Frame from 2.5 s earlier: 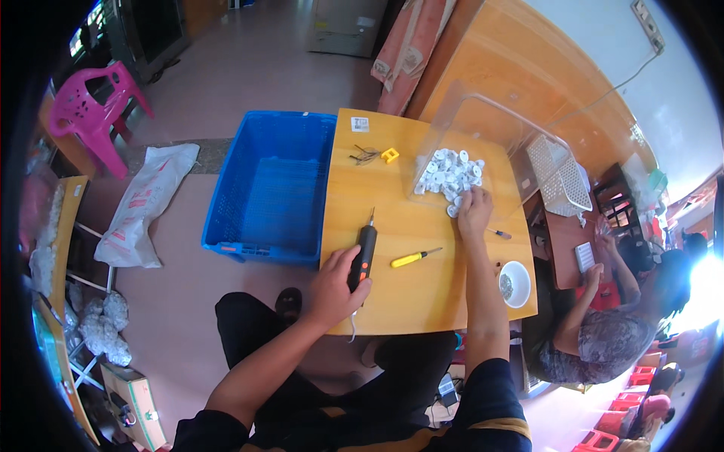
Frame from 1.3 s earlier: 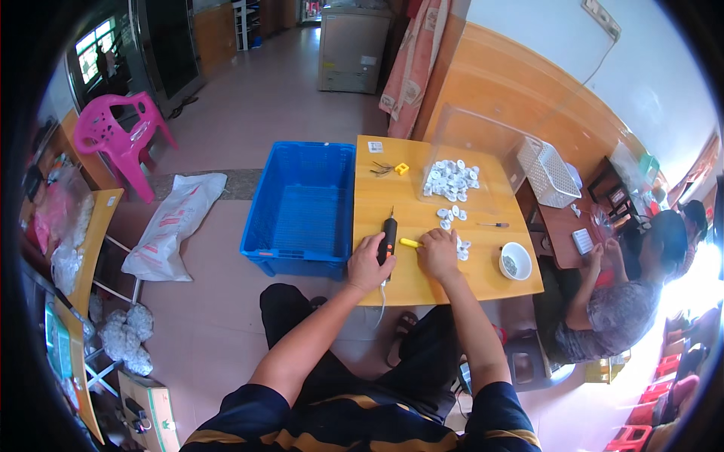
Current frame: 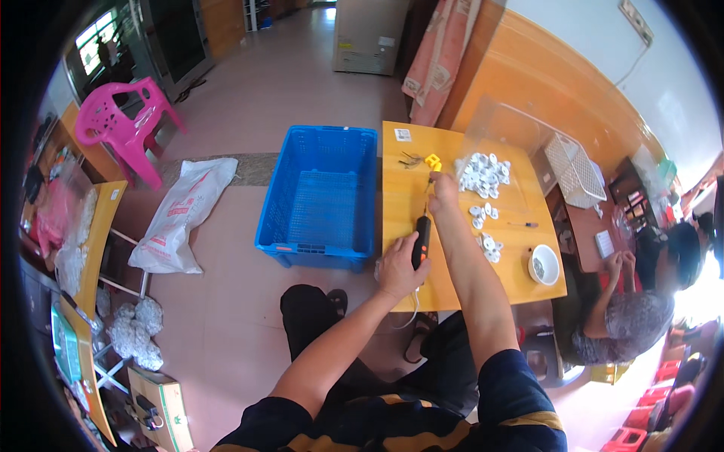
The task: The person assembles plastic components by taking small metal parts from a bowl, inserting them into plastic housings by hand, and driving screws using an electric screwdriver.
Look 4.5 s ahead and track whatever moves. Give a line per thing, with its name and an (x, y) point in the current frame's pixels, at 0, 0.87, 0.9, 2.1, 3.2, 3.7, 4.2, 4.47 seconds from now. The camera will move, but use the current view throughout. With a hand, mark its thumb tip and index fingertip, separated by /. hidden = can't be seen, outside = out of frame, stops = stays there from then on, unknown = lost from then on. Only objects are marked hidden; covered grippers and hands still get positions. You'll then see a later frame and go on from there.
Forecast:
black electric screwdriver: (421, 241) (427, 267) (426, 270) (347, 327) (358, 338) stops
yellow-handled screwdriver: (431, 184) (442, 174) stops
left hand: (427, 260)/(415, 235) (425, 263)/(424, 266) (423, 266)/(424, 268) (336, 334)/(359, 319) (347, 347)/(370, 327) stops
right hand: (430, 173)/(437, 171) (546, 259)/(547, 258) (545, 259)/(547, 259) (547, 243)/(549, 249) (546, 254)/(549, 253) (545, 258)/(546, 254) (544, 253)/(547, 253) (539, 244)/(541, 240)

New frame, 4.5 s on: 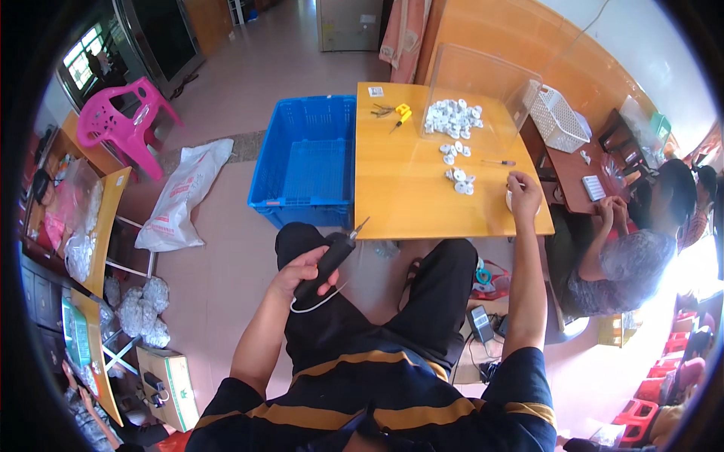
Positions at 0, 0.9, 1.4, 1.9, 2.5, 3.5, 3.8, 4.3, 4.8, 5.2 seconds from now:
black electric screwdriver: (326, 266) (341, 273) (337, 272) (335, 271) (336, 276) (338, 273) (335, 272) (332, 273) (326, 274) (326, 271)
left hand: (314, 272)/(337, 260) (334, 270)/(351, 263) (331, 269)/(348, 260) (330, 266)/(348, 258) (332, 271)/(349, 264) (330, 272)/(347, 264) (326, 272)/(342, 265) (324, 276)/(339, 263) (320, 277)/(332, 261) (320, 275)/(331, 259)
right hand: (505, 177)/(507, 174) (389, 224)/(390, 220) (384, 225)/(385, 220) (385, 223)/(385, 219) (385, 230)/(385, 223) (534, 325)/(529, 336) (527, 324)/(516, 335) (521, 323)/(506, 330) (535, 316)/(537, 315) (424, 316)/(420, 314)

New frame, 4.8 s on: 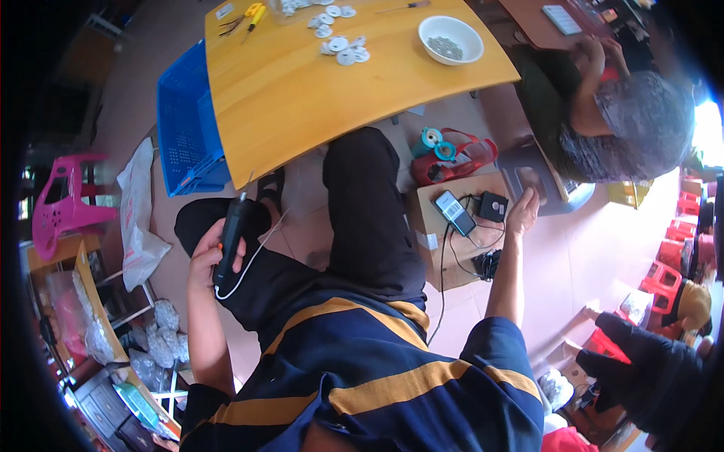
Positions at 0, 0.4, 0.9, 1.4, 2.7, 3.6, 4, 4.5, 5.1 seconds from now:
black electric screwdriver: (232, 241) (232, 237) (229, 243) (233, 240) (225, 242) (219, 249) (221, 246) stops
left hand: (221, 253)/(238, 220) (220, 250)/(237, 217) (218, 256)/(234, 225) (221, 256)/(242, 224) (211, 258)/(241, 222) (208, 263)/(228, 226) (210, 262)/(231, 224) (213, 257)/(232, 223) (212, 256)/(231, 222)
right hand: (530, 190)/(533, 186) (395, 215)/(391, 214) (395, 217)/(392, 217) (415, 221)/(410, 219) (423, 147)/(407, 142) (353, 188)/(331, 200) (408, 209)/(405, 208) (399, 203)/(400, 201) (391, 203)/(397, 200)

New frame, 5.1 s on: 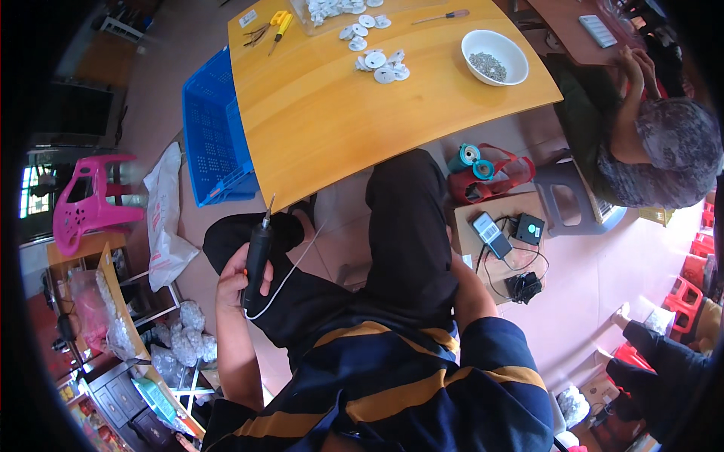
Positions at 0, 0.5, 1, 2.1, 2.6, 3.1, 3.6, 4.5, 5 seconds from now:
black electric screwdriver: (257, 266) (258, 267) (258, 267) (253, 271) (257, 266) (280, 250) (312, 213) (317, 203) (320, 200)
round white plastic housing: hidden hidden hidden hidden (387, 85) (352, 102) (349, 109) stops
left hand: (246, 280)/(265, 243) (246, 283)/(267, 247) (246, 283)/(267, 248) (240, 288)/(264, 250) (242, 271)/(266, 246) (279, 254)/(285, 217) (320, 217)/(315, 186) (323, 205)/(319, 174) (326, 203)/(322, 173)
right hand: (425, 219)/(431, 215) (433, 225)/(436, 221) (440, 235)/(443, 231) (395, 75)/(393, 59) (387, 89)/(386, 77) (350, 101)/(349, 93) (347, 110)/(340, 99) (345, 112)/(340, 107) (345, 113)/(339, 108)

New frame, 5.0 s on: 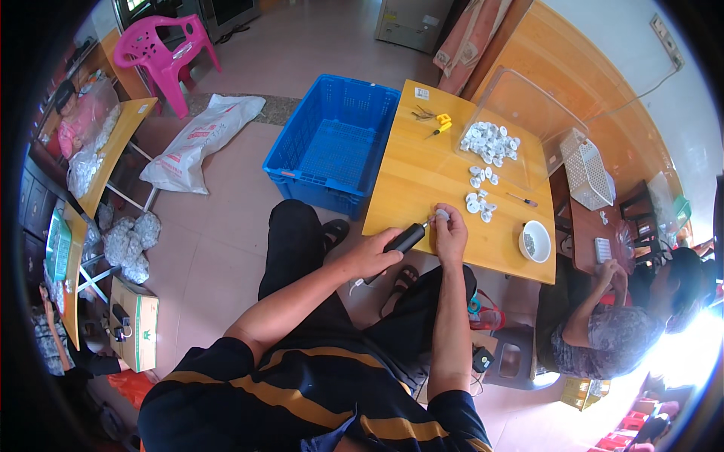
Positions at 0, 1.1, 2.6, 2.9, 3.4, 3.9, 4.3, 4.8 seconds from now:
black electric screwdriver: (394, 251) (394, 251) (390, 240) (386, 243) (380, 240) (376, 241) (378, 249) (382, 249)
round white plastic housing: (441, 215) hidden (429, 217) (430, 215) (426, 218) (420, 225) (424, 222) (427, 222)
left hand: (400, 256)/(406, 236) (400, 255)/(406, 235) (396, 247)/(404, 226) (391, 250)/(402, 228) (384, 249)/(394, 226) (377, 250)/(389, 223) (380, 257)/(391, 230) (385, 255)/(399, 235)

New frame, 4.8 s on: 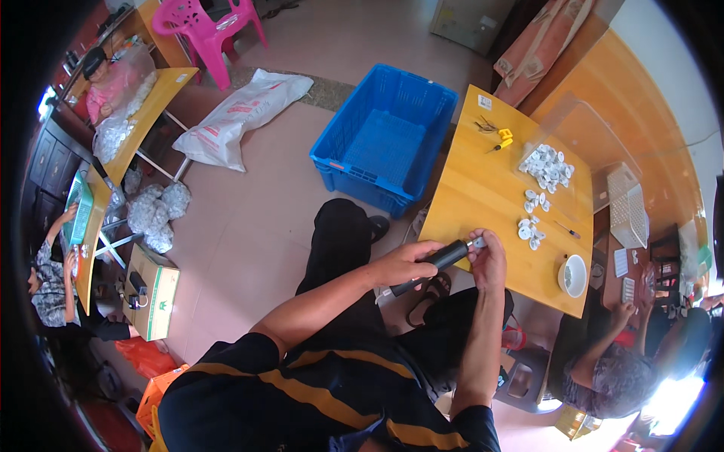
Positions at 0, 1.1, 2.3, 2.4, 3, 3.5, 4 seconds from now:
black electric screwdriver: (432, 266) (434, 255) (434, 254) (433, 255) (434, 254) (433, 251) (434, 247)
left hand: (435, 272)/(450, 252) (436, 268)/(446, 241) (438, 264)/(445, 241) (437, 264)/(445, 241) (437, 263)/(444, 243) (435, 258)/(445, 237) (435, 255)/(444, 234)

